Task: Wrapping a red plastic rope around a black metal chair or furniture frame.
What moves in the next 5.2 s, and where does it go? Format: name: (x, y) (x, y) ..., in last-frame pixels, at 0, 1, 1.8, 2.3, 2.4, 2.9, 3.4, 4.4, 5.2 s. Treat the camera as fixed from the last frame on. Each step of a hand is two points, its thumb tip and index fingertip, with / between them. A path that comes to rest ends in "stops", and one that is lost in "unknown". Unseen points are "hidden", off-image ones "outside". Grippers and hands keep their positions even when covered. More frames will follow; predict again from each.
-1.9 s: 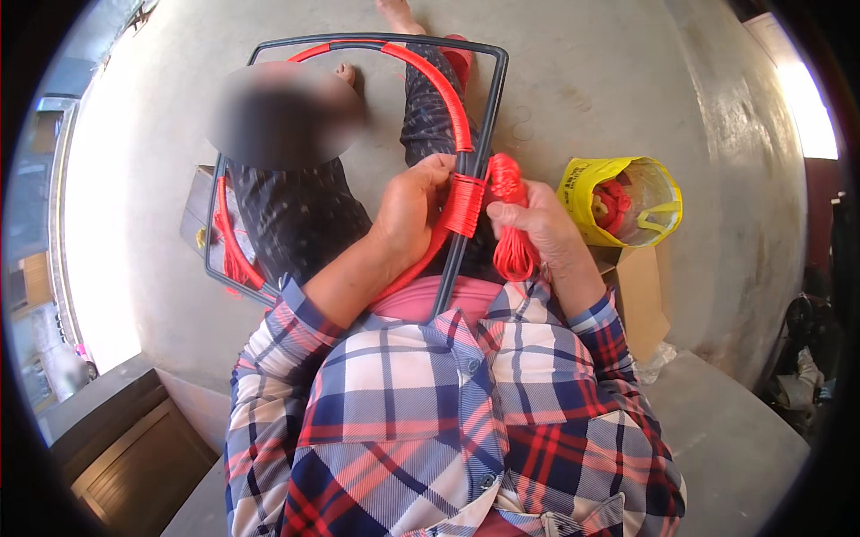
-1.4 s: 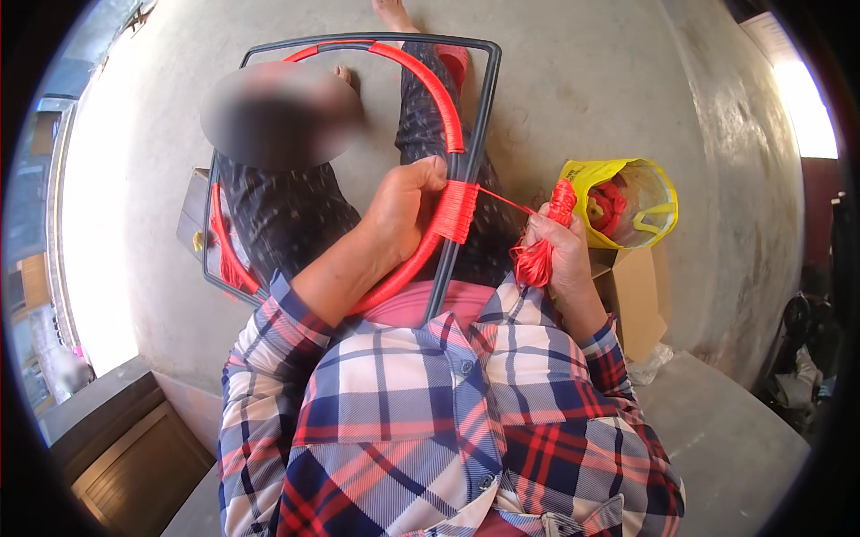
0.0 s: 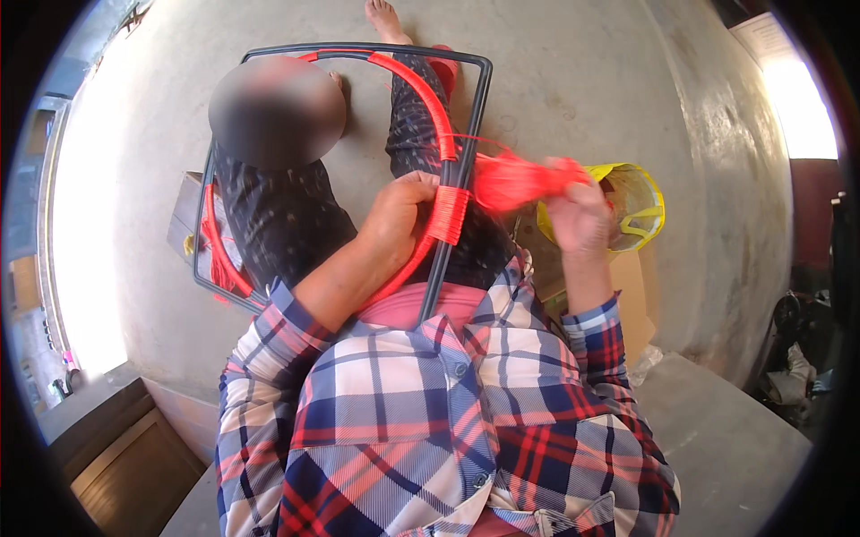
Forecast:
bundle of red plastic rope: (528, 181) (668, 212) (430, 177) (588, 235) (635, 239) (509, 229) (572, 252) (406, 149) (675, 245)
left hand: (435, 187)/(448, 180) (431, 164)/(449, 176) (401, 157)/(416, 157) (394, 153)/(414, 157) (398, 152)/(420, 157) (422, 160)/(455, 162) (433, 170)/(443, 171) (426, 195)/(431, 175) (430, 170)/(444, 160)
right hand: (574, 188)/(560, 163) (669, 183)/(671, 184) (475, 167)/(486, 115) (588, 193)/(580, 191) (645, 200)/(628, 202) (503, 205)/(497, 194) (568, 230)/(572, 235) (473, 202)/(482, 175) (694, 227)/(688, 199)

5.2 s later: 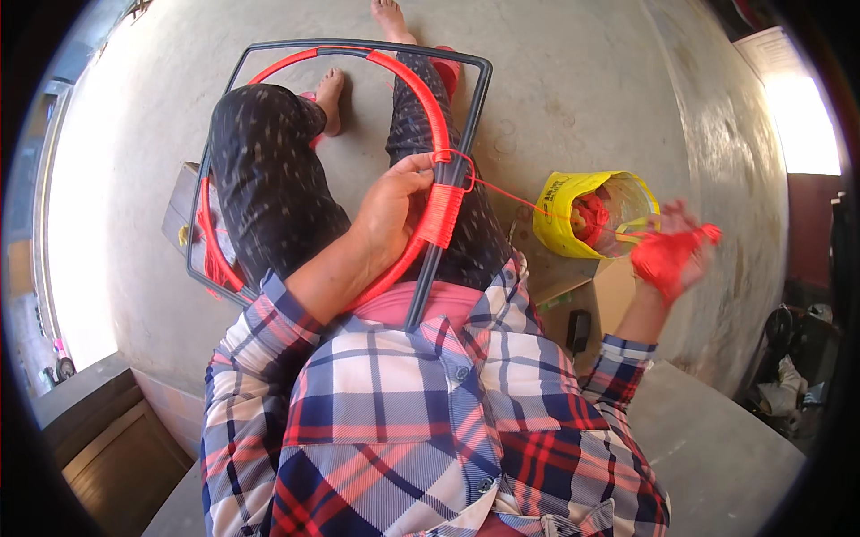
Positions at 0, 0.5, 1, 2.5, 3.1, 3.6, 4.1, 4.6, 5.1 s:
bundle of red plastic rope: (672, 255) (553, 225) (505, 199) (526, 221) (613, 237) (460, 141) (423, 152) (590, 235) (495, 210)
left hand: (430, 170)/(444, 160) (442, 187)/(438, 187) (401, 155)/(439, 175) (432, 175)/(448, 174) (428, 164)/(445, 175) (414, 173)/(414, 158) (432, 190)/(450, 178) (435, 182)/(452, 169) (441, 183)/(446, 177)
right hand: (691, 238)/(686, 210) (539, 197)/(546, 178) (506, 213)/(507, 186) (510, 207)/(518, 211) (629, 209)/(623, 204) (471, 164)/(485, 121) (468, 198)/(470, 177) (652, 239)/(640, 218) (481, 199)/(480, 186)

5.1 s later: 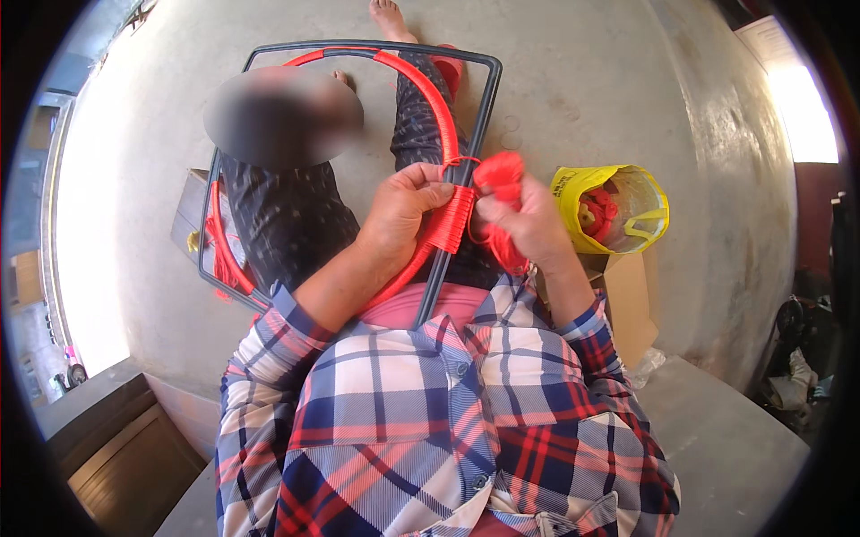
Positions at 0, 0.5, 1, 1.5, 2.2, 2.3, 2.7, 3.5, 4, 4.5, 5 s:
bundle of red plastic rope: (503, 208) (548, 282) (463, 174) (511, 178) (516, 205) (517, 218) (571, 219) (452, 137) (548, 185) (595, 477) (502, 211)
left hand: (447, 183)/(452, 176) (472, 187)/(445, 157) (407, 159)/(433, 160) (402, 154)/(421, 154) (438, 175)/(453, 173) (442, 171)/(458, 171) (437, 157)/(461, 172) (423, 186)/(425, 163) (439, 187)/(449, 183) (435, 182)/(446, 175) (449, 181)/(454, 170)
right hand: (488, 197)/(487, 184) (602, 318)/(517, 272) (491, 173)/(489, 138) (535, 199)/(544, 156) (498, 185)/(506, 192) (499, 202)/(506, 206) (582, 190)/(570, 187) (494, 154)/(517, 116) (594, 202)/(589, 181) unknown

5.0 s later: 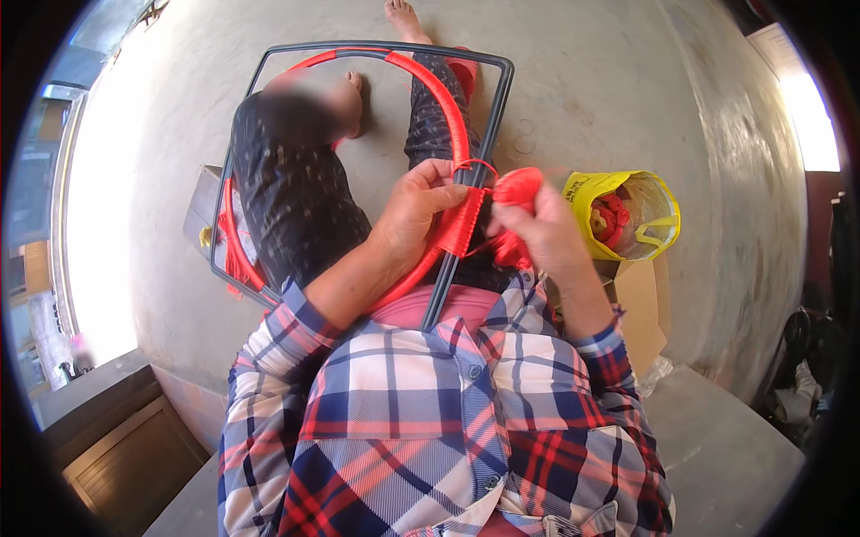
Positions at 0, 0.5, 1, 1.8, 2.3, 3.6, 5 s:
bundle of red plastic rope: (515, 215) (604, 212) (534, 248) (486, 152) (663, 224) (550, 158) (513, 211)
left hand: (463, 184)/(468, 173) (454, 170)/(471, 178) (425, 147)/(459, 166) (432, 167)/(427, 155) (433, 149)/(459, 144) (437, 161)/(453, 154) (464, 186)/(466, 181)
right hand: (506, 201)/(507, 191) (609, 189)/(605, 172) (543, 264)/(527, 228) (517, 151)/(515, 138) (700, 201)/(688, 189) (541, 151)/(546, 119) (501, 196)/(507, 177)

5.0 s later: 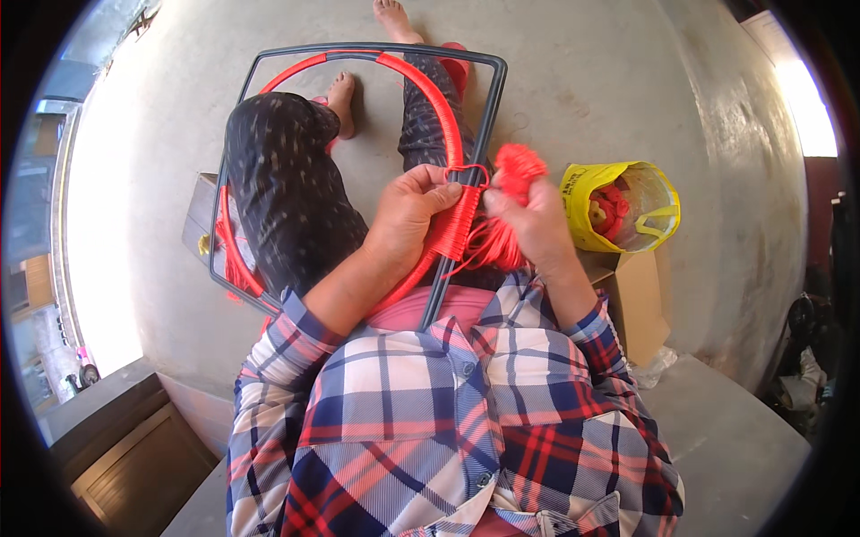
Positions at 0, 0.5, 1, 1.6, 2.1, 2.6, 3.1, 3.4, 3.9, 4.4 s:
black metal chair frame with red-wrapped ring: (355, 177) (347, 180) (352, 178) (356, 176) (354, 179) (349, 179) (337, 189) (349, 175) (348, 177) (351, 169)
bundle of red plastic rope: (507, 208) (718, 217) (501, 226) (543, 149) (633, 219) (578, 221) (506, 184) (527, 187) stops
small yellow fruit: (204, 244) (204, 244) (204, 244) (204, 244) (204, 244) (204, 244) (204, 244) (203, 246) (200, 248) (114, 262)
left hand: (455, 185)/(457, 179) (430, 154)/(451, 161) (440, 164)/(457, 166) (413, 150)/(420, 143) (421, 149)/(463, 157) (439, 175)/(457, 167) (469, 196)/(461, 192) (157, 214)/(156, 203) (216, 246)/(202, 233) (147, 263)/(138, 219)
right hand: (494, 194)/(499, 174) (729, 194)/(722, 182) (474, 204)/(469, 152) (574, 138)/(558, 132) (643, 192)/(637, 185) (579, 197)/(581, 198) (482, 155)/(483, 141) (503, 160)/(506, 148) (500, 163)/(502, 156) (499, 163)/(498, 155)

